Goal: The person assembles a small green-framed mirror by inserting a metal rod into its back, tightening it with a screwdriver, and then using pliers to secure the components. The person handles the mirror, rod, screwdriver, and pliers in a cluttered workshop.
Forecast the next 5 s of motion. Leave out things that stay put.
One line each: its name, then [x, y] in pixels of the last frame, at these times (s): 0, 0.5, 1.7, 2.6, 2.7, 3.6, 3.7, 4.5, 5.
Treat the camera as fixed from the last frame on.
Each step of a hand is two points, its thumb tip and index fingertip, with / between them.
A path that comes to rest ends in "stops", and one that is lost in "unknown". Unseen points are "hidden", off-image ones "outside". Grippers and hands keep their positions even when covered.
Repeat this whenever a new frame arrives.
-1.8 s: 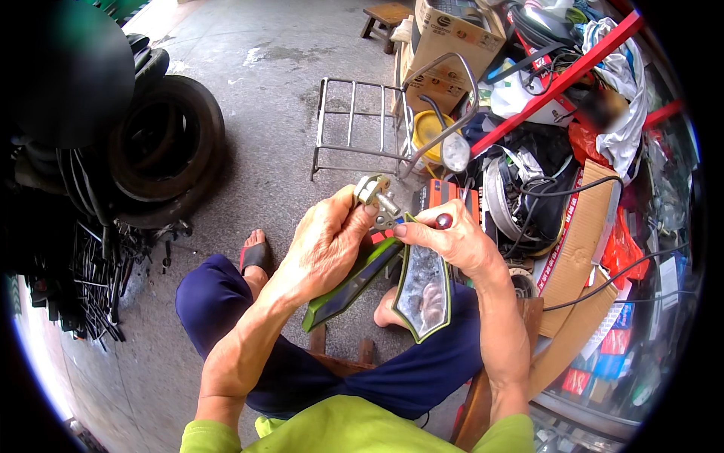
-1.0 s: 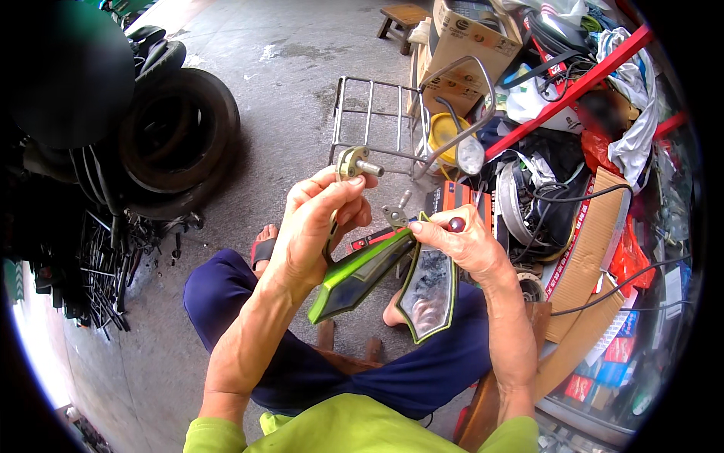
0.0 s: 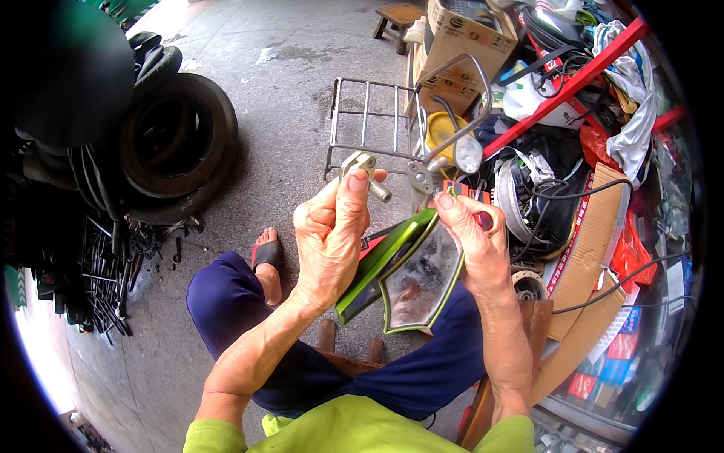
green-framed mirror with metal stem: [373, 268] [379, 262] [372, 243] [371, 282] [370, 285] [365, 298] [365, 297] [358, 302] [371, 293]
green-framed mirror with metal stem: [421, 274] [414, 278] [403, 315] [395, 324] [397, 322] [416, 283] [419, 285] [452, 308] [461, 309]
screwdriver with dark red handle: [483, 221] [478, 226] [456, 233] [439, 243] [439, 241] [455, 221] [456, 222] [460, 234] [462, 228]
left hand: [353, 170]/[380, 178] [385, 191]/[391, 211] [329, 160]/[366, 230] [332, 156]/[362, 217] [334, 157]/[363, 218] [350, 169]/[392, 221] [351, 170]/[386, 221] [396, 208]/[409, 224] [400, 217]/[405, 229]
right hand: [441, 203]/[430, 215] [436, 202]/[433, 231] [425, 245]/[395, 228] [408, 247]/[395, 248] [408, 247]/[395, 248] [414, 229]/[409, 228] [417, 228]/[410, 228] [421, 243]/[420, 257] [424, 238]/[412, 239]

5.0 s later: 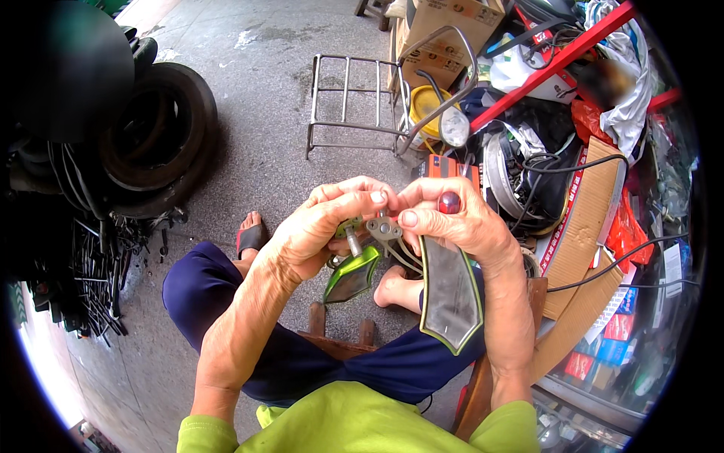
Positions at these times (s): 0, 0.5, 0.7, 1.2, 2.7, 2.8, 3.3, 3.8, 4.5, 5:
green-framed mirror with metal stem: [352, 275] [354, 262] [345, 263] [345, 333] [317, 297] [324, 280] [269, 276] [310, 270] [262, 305] [255, 223]
green-framed mirror with metal stem: [450, 290] [468, 254] [479, 226] [483, 220] [364, 162] [342, 144] [336, 150] [345, 164] [371, 285] [366, 184]
screwdriver with dark red handle: [448, 203] [487, 171] [520, 163] [533, 154] [425, 168] [402, 158] [383, 196] [364, 233] [396, 222] [429, 179]
left hand: [379, 193]/[386, 205] [360, 181]/[367, 192] [353, 187]/[359, 196] [396, 277]/[388, 285] [344, 244]/[346, 255] [333, 226]/[337, 236] [327, 212]/[321, 227] [320, 207]/[319, 221] [327, 269]/[315, 285] [152, 122]/[211, 139]
right hand: [406, 214]/[394, 216] [450, 168]/[443, 163] [489, 141]/[488, 140] [504, 127]/[497, 126] [381, 194]/[410, 143] [356, 179]/[386, 130] [332, 175]/[365, 186] [331, 176]/[353, 223] [372, 275]/[354, 260] [384, 196]/[364, 153]

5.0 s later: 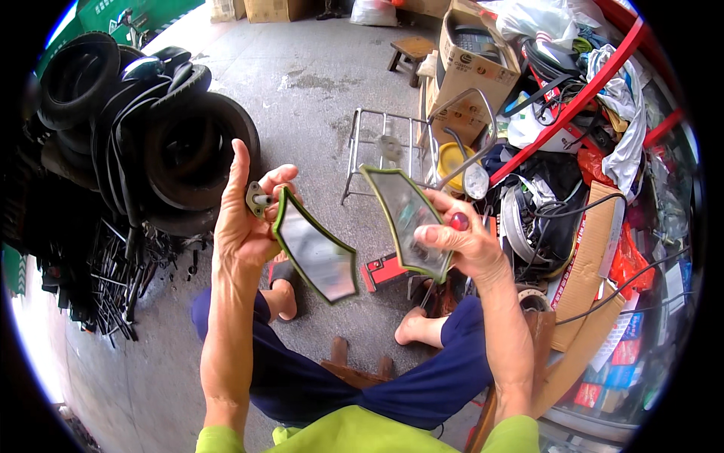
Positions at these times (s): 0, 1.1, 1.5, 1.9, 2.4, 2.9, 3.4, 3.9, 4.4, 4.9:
green-framed mirror with metal stem: [316, 248] [336, 278] [324, 271] [330, 276] [332, 273] [339, 273] [352, 268] [350, 272] [376, 261] [357, 292]
green-framed mirror with metal stem: [409, 224] [394, 252] [383, 261] [379, 273] [373, 271] [371, 278] [380, 268] [386, 236] [399, 238] [381, 293]
screwdriver with dark red handle: [458, 222] [433, 247] [421, 257] [415, 264] [401, 268] [391, 276] [405, 267] [421, 267] [458, 248] [459, 246]
left hand: [233, 147]/[287, 172] [352, 180]/[367, 205] [333, 166]/[352, 191] [309, 152]/[356, 196] [293, 152]/[346, 205] [297, 156]/[356, 208] [354, 222]/[382, 206] [373, 221]/[380, 226] [383, 238]/[383, 233] [390, 244]/[397, 241]
right hand: [426, 233]/[407, 200] [405, 257]/[379, 229] [387, 269]/[375, 242] [380, 277]/[373, 252] [361, 283]/[367, 252] [352, 297]/[357, 249] [365, 287]/[363, 238] [374, 270]/[392, 239] [413, 233]/[417, 228] [417, 227]/[419, 232]

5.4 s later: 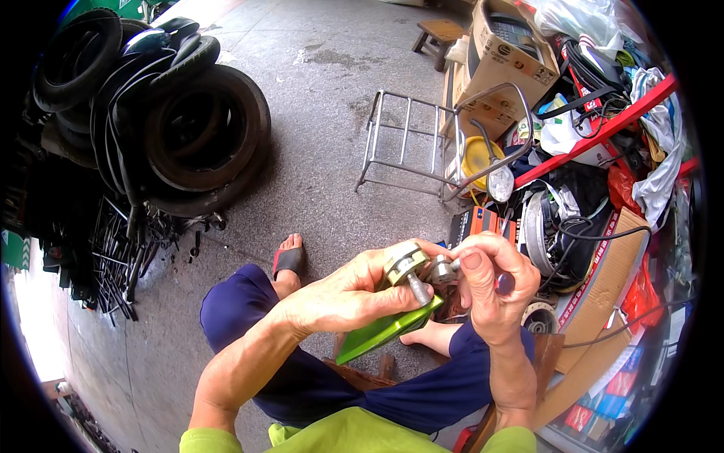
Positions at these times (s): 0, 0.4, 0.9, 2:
green-framed mirror with metal stem: [388, 327] [382, 334] [387, 341] [406, 346]
green-framed mirror with metal stem: [441, 274] [434, 271] [417, 333] [440, 278]
left hand: [421, 297]/[447, 264] [418, 293]/[436, 271] [415, 281]/[437, 274] [443, 299]/[438, 273]

